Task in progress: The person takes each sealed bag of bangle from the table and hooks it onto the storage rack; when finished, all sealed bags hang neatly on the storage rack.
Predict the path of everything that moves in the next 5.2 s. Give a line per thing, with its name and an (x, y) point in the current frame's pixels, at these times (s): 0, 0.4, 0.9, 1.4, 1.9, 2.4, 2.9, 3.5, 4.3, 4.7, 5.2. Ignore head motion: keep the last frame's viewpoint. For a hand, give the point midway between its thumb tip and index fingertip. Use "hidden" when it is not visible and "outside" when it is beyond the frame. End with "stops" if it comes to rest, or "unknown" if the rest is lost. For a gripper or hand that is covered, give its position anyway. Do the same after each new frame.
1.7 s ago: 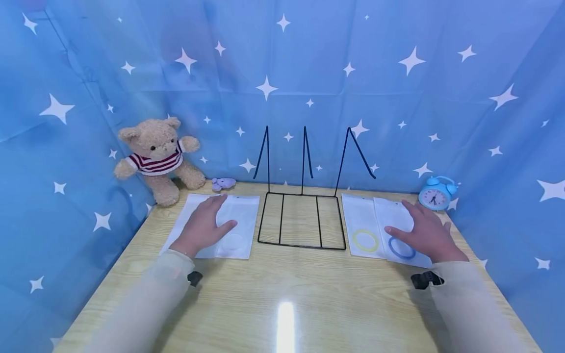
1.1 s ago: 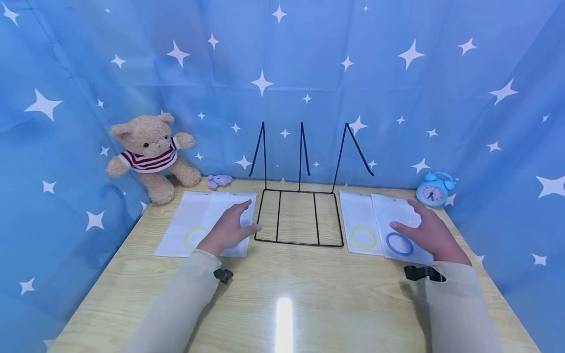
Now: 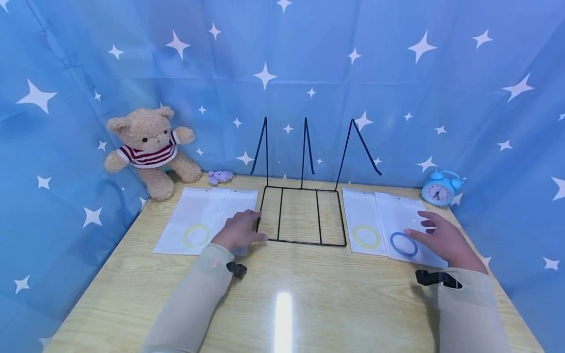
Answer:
white sealed bag with blue bangle: (404, 227) (404, 227) (404, 227) (407, 227) (407, 227) (409, 225) (406, 212) (404, 199) (400, 206) (400, 210) (393, 209)
right hand: (420, 222) (429, 228) (443, 240) (442, 242) (442, 240) (440, 236) (440, 223) (437, 212) (432, 219) (432, 222) (425, 219)

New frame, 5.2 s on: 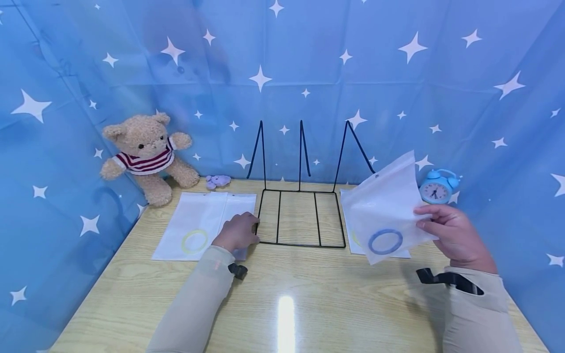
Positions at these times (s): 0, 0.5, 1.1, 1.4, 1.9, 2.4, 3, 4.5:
white sealed bag with blue bangle: (388, 208) (381, 203) (370, 191) (366, 187) (363, 186) (363, 185) (362, 173) (347, 157)
right hand: (422, 217) (419, 214) (407, 206) (402, 205) (395, 211) (390, 214) (393, 206) (396, 206)

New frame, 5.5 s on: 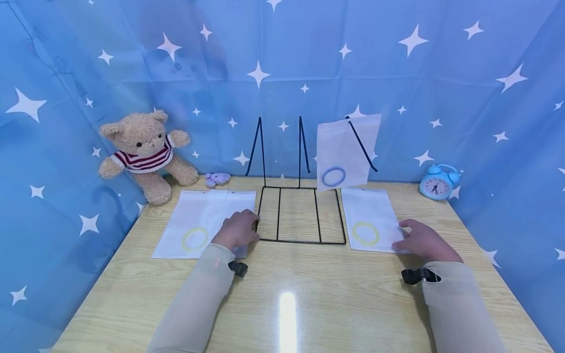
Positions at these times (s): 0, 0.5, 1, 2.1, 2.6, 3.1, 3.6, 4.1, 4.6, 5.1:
white sealed bag with yellow bangle: (371, 220) (370, 220) (367, 221) (372, 220) (376, 209) (396, 189) (426, 173) (411, 171) (374, 185) (342, 202)
right hand: (404, 236) (403, 239) (403, 237) (395, 231) (399, 223) (416, 210) (433, 200) (423, 200) (402, 209) (381, 221)

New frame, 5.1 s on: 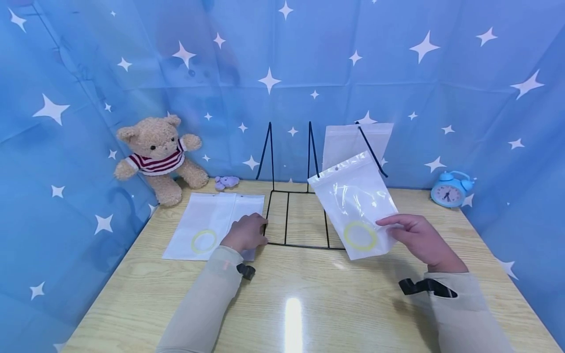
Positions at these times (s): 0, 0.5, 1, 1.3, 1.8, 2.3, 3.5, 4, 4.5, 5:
white sealed bag with yellow bangle: (356, 205) (344, 211) (342, 211) (340, 209) (335, 205) (326, 198) (314, 166) (314, 159) stops
left hand: (275, 231) (275, 231) (275, 231) (275, 231) (275, 232) (275, 232) (275, 232) (275, 232) (275, 231) (267, 218)
right hand: (390, 227) (388, 236) (390, 239) (385, 235) (373, 230) (360, 223) (335, 189) (350, 202) (358, 231) (359, 234)

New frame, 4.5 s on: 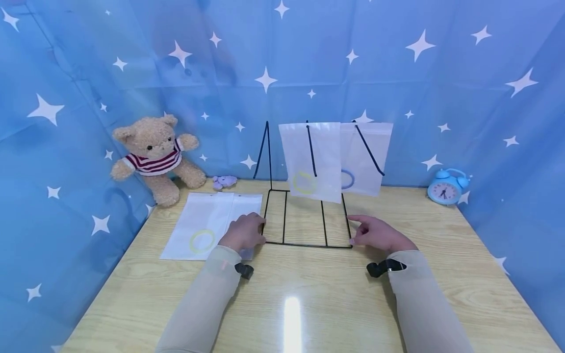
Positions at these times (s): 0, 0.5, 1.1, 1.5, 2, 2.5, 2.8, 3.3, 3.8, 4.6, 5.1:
white sealed bag with yellow bangle: (196, 226) (196, 226) (196, 226) (196, 226) (196, 226) (203, 225) (203, 224) (205, 226) (210, 217) (219, 201) (221, 198)
left hand: (273, 230) (265, 217) (194, 219) (189, 225) (190, 231) (190, 230) (192, 231) (188, 229) (193, 218) (194, 202) (196, 196)

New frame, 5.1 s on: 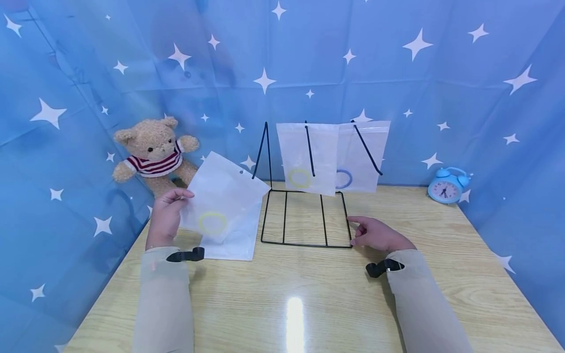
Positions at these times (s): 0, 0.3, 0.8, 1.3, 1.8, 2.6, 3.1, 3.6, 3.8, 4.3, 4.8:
white sealed bag with yellow bangle: (221, 198) (223, 199) (227, 201) (233, 197) (236, 190) (246, 172) (249, 164) (254, 163) (263, 160) stops
left hand: (196, 197) (197, 195) (202, 195) (206, 194) (211, 191) (224, 186) (231, 186) (237, 188) (238, 189) (221, 200) (213, 220)

